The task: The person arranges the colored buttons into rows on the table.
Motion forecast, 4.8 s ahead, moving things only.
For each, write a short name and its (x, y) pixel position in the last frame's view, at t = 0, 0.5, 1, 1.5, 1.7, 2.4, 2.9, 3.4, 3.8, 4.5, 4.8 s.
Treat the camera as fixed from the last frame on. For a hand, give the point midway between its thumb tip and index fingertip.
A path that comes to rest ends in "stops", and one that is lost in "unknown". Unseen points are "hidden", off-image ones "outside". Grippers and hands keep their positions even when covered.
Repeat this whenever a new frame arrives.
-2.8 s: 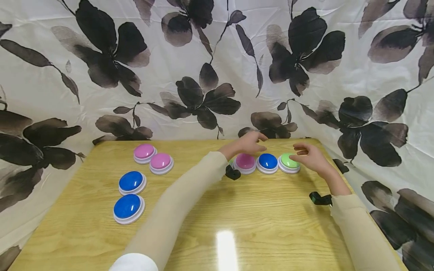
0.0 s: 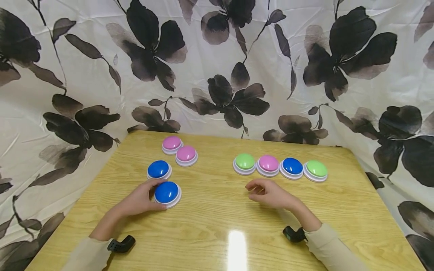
blue button with white base: (167, 193) (178, 191) (185, 188) (191, 186) (191, 187) (191, 186) (193, 187) (199, 186) (211, 185) (232, 183) (237, 183)
left hand: (163, 192) (174, 189) (181, 187) (185, 185) (184, 185) (185, 186) (186, 186) (192, 186) (204, 185) (224, 183) (230, 183)
right hand: (240, 192) (226, 191) (210, 188) (199, 182) (195, 183) (189, 185) (190, 185) (197, 185) (208, 184) (228, 182) (233, 182)

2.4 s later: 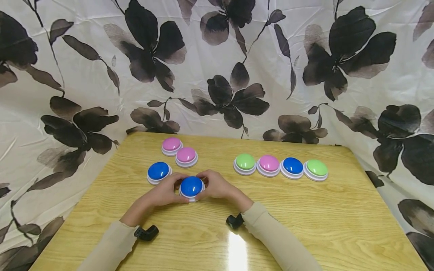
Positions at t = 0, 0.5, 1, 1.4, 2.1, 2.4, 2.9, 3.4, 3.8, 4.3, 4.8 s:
blue button with white base: (192, 187) (193, 188) (200, 188) (212, 186) (233, 184) (238, 184) (245, 184) stops
left hand: (185, 188) (186, 187) (193, 187) (205, 186) (225, 183) (231, 183) (238, 183) (239, 183) (239, 183) (239, 183) (232, 178)
right hand: (189, 186) (191, 187) (197, 187) (209, 185) (229, 183) (234, 183) (240, 184) (240, 184) (241, 183) (240, 183) (243, 175)

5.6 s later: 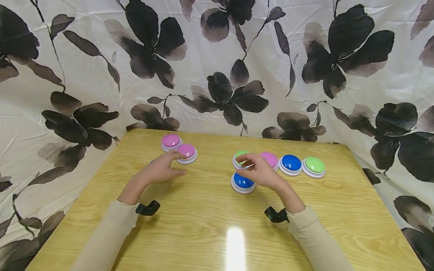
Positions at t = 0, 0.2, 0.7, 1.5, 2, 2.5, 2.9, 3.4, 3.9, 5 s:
blue button with white base: (160, 168) (160, 168) (160, 168) (159, 169) (160, 169) (165, 171) (168, 172) (173, 174) (177, 175) (177, 175)
left hand: (180, 164) (165, 163) (149, 167) (152, 169) (152, 169) (158, 171) (160, 172) (165, 173) (169, 174) (169, 176)
right hand: (230, 165) (227, 166) (220, 170) (214, 176) (204, 176) (194, 173) (188, 175) (185, 174) (180, 172) (171, 175)

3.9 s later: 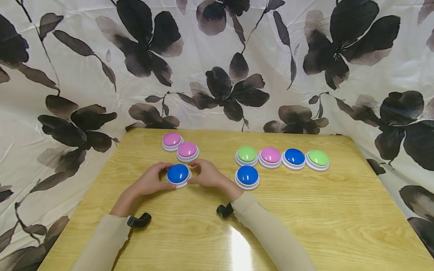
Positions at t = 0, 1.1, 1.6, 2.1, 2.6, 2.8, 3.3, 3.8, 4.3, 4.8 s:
blue button with white base: (178, 175) (179, 174) (192, 170) (215, 167) (235, 168) (242, 168) (258, 169) (271, 169) (274, 172) (274, 174)
left hand: (170, 174) (171, 176) (184, 170) (206, 167) (225, 168) (233, 167) (248, 168) (259, 168) (264, 170) (264, 173)
right hand: (182, 172) (173, 175) (186, 169) (210, 167) (230, 167) (238, 168) (253, 168) (265, 169) (268, 171) (267, 174)

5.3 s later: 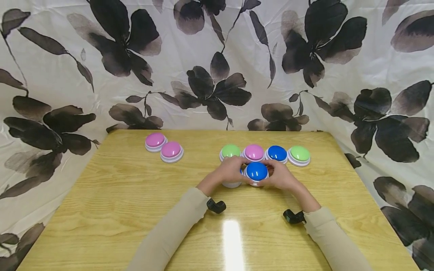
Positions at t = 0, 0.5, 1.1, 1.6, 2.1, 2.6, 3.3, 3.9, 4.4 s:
left hand: (248, 172) (248, 174) (248, 174) (248, 172) (234, 161) (203, 153) (173, 152) (165, 151) (165, 150)
right hand: (251, 172) (249, 174) (251, 175) (249, 172) (242, 164) (216, 168) (192, 167) (188, 166) (186, 163)

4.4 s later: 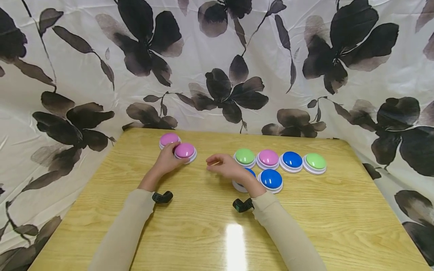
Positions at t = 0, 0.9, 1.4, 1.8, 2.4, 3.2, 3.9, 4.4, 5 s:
pink button with white base: (185, 152) (187, 156) (190, 160) (190, 159) (191, 159) (230, 151) (270, 158) (289, 165) (302, 173)
left hand: (179, 150) (181, 155) (181, 159) (182, 161) (184, 160) (221, 153) (261, 159) (280, 164) (291, 172)
right hand: (201, 164) (194, 160) (188, 160) (187, 160) (188, 159) (225, 153) (265, 159) (286, 165) (298, 173)

